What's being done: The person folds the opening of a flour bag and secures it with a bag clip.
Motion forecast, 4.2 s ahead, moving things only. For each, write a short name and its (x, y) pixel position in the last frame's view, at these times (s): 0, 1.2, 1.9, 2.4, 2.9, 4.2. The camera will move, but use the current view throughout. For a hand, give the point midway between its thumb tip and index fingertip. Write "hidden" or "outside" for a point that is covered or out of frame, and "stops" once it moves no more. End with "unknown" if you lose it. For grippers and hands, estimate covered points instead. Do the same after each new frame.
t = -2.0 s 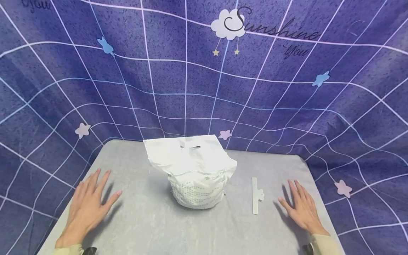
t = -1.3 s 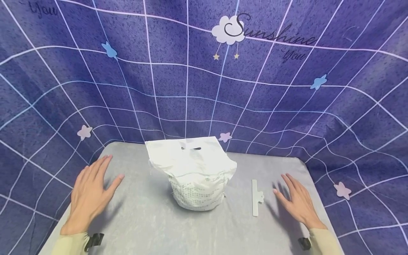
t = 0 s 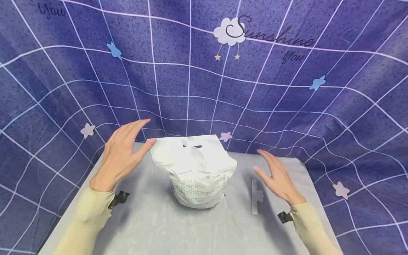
left hand: (148, 130) (196, 130) (209, 141) (208, 141) (206, 141) (204, 142)
right hand: (252, 159) (232, 154) (226, 162) stops

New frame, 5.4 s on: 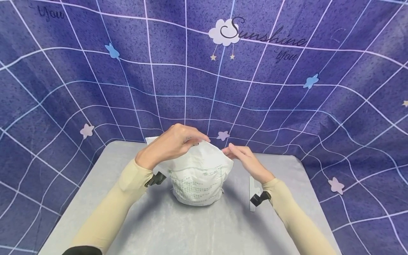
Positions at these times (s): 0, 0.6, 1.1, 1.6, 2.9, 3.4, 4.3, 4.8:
right hand: (221, 149) (211, 151) (207, 152) (206, 153) (205, 153) (205, 153) (204, 149) (205, 149)

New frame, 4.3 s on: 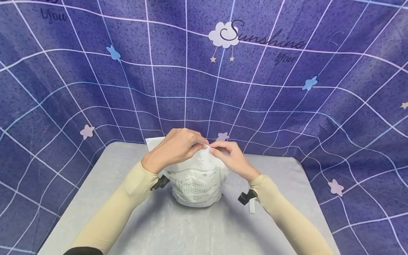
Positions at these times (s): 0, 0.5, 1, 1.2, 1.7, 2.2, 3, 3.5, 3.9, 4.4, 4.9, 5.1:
right hand: (204, 150) (205, 150) (208, 155) (210, 157) (214, 161) (215, 163) (217, 165) (216, 165) (208, 153) (200, 147) stops

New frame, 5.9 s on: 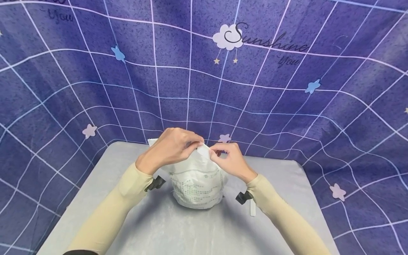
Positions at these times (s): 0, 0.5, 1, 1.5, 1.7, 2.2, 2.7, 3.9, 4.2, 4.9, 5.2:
left hand: (198, 144) (198, 144) (197, 144) (197, 143) (197, 143) (196, 143) (196, 142) (223, 163) (221, 167) stops
right hand: (205, 153) (208, 157) (213, 161) (219, 166) (220, 168) (222, 169) stops

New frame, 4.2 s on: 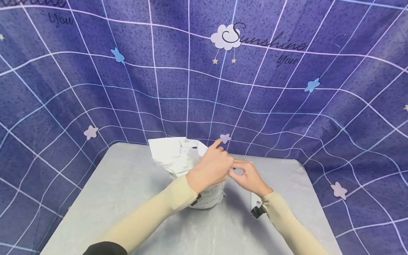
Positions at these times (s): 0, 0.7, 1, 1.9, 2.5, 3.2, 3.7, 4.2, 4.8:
left hand: (221, 166) (221, 166) (221, 166) (213, 161) (207, 157) (203, 153) (200, 149) (194, 144) (190, 140)

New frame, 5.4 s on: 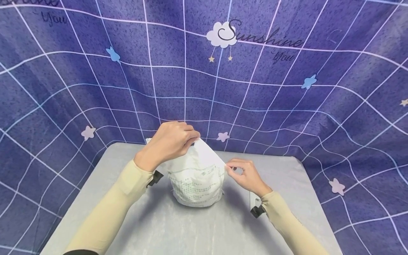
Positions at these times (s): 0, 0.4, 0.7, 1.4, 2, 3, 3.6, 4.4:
right hand: (220, 168) (221, 167) (220, 167) (225, 167) (241, 171) (258, 186) (255, 192) (254, 195)

